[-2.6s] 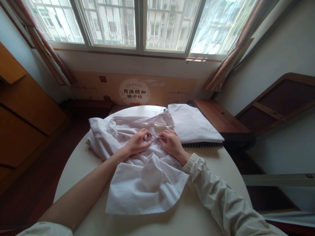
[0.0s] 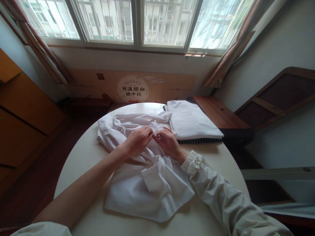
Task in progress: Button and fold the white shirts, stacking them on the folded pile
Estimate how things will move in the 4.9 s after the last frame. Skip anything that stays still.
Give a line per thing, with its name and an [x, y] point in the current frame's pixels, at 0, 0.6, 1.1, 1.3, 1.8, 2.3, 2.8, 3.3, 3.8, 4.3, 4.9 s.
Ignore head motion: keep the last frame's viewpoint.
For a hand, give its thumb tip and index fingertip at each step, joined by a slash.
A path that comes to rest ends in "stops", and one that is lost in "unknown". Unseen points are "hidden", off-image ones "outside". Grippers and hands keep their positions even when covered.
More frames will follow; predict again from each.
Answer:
left hand: [152, 135]/[151, 137] [153, 138]/[153, 138] [148, 142]/[145, 141] [145, 145]/[142, 143] [149, 143]/[144, 147] [151, 135]/[150, 136] [151, 136]/[149, 137] [152, 137]/[149, 139] stops
right hand: [154, 137]/[155, 139] [155, 137]/[156, 139] [158, 142]/[162, 146] [164, 135]/[162, 134] [160, 136]/[158, 135] [152, 138]/[152, 135] [151, 138]/[154, 141] [153, 138]/[156, 142] [152, 140]/[157, 144] [152, 141]/[154, 143] [152, 140]/[153, 140]

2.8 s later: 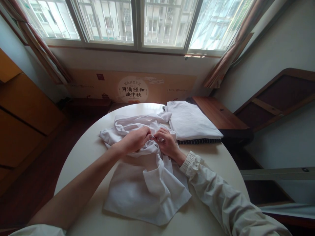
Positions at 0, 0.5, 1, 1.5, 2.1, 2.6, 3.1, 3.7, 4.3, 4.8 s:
left hand: [151, 136]/[150, 137] [152, 137]/[149, 139] [151, 141]/[151, 141] [150, 140]/[149, 140] [151, 140]/[150, 141] [150, 139]/[150, 138] [151, 140]/[151, 141] [148, 144]/[150, 140] [148, 137]/[135, 140] [150, 145]/[138, 145]
right hand: [152, 138]/[154, 141] [154, 138]/[157, 142] [152, 141]/[157, 144] [152, 141]/[154, 144] [153, 140]/[153, 140] [154, 140]/[153, 141] [154, 139]/[156, 141] [157, 143]/[158, 143] [164, 125]/[168, 128] [158, 127]/[159, 131]

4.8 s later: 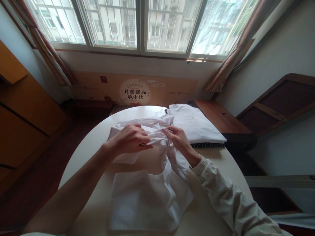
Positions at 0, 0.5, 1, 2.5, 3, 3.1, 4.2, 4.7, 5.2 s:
white button-up shirt: [153, 153] [148, 159] [148, 159] [147, 161] [147, 162] [147, 162] [145, 163] [145, 161] [146, 160]
left hand: [154, 148]/[141, 148] [155, 134]/[153, 137] [154, 135]/[155, 133] [154, 137]/[152, 139] [153, 136]/[152, 139] [154, 138]/[152, 140] [143, 144]/[143, 144] [147, 139]/[150, 136] [152, 139]/[154, 137]
right hand: [161, 130]/[162, 134] [168, 125]/[167, 130] [161, 130]/[162, 134] [154, 139]/[155, 139] [153, 140]/[153, 138] [153, 139]/[154, 139] [161, 133]/[161, 133] [156, 138]/[157, 139] [153, 141]/[151, 138]

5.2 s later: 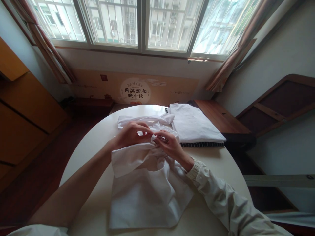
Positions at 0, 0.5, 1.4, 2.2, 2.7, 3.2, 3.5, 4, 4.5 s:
white button-up shirt: [147, 158] [146, 158] [148, 158] [147, 156] [142, 148] [129, 146] [127, 146] [128, 139] [117, 140]
left hand: [153, 138]/[155, 135] [152, 134]/[151, 136] [153, 140]/[154, 141] [136, 146]/[138, 131] [129, 148]/[129, 137] [117, 156]/[105, 160] [127, 140]/[122, 131] [125, 132]/[120, 124] [114, 132]/[115, 123]
right hand: [154, 139]/[152, 137] [157, 137]/[157, 140] [162, 133]/[163, 136] [155, 147]/[153, 141] [150, 125]/[157, 120] [143, 102]/[143, 101] [140, 118]/[145, 115] [133, 134]/[135, 124] [191, 127]/[195, 124]

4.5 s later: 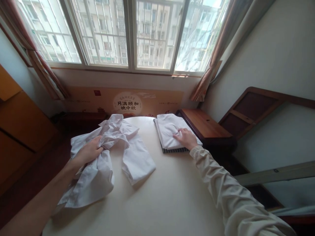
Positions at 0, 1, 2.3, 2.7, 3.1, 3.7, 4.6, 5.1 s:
white button-up shirt: [107, 152] [101, 165] stops
white button-up shirt: [175, 131] [146, 137] [146, 141] [147, 142] [149, 142] [150, 142] [150, 143] [147, 142]
left hand: [105, 145]/[106, 136] [125, 127]/[125, 127] [136, 145]/[131, 149] [138, 147]/[136, 146] unknown
right hand: [174, 135]/[178, 132] [131, 153]/[133, 153] [150, 150]/[149, 144] [159, 141]/[158, 141] [187, 149]/[183, 149] [163, 140]/[164, 132] [182, 127]/[182, 130] [201, 123]/[198, 125]

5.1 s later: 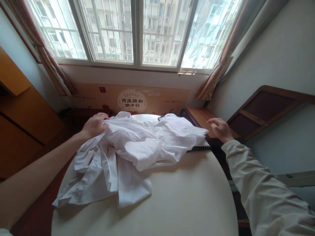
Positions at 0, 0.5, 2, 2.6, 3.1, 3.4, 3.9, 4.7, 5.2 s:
left hand: [109, 125]/[110, 121] [149, 136]/[144, 130] [153, 134]/[148, 132] [150, 138]/[148, 139] [151, 131]/[151, 127] [151, 132]/[151, 130] [150, 131]/[149, 127] [152, 133]/[153, 133] [152, 133]/[153, 133]

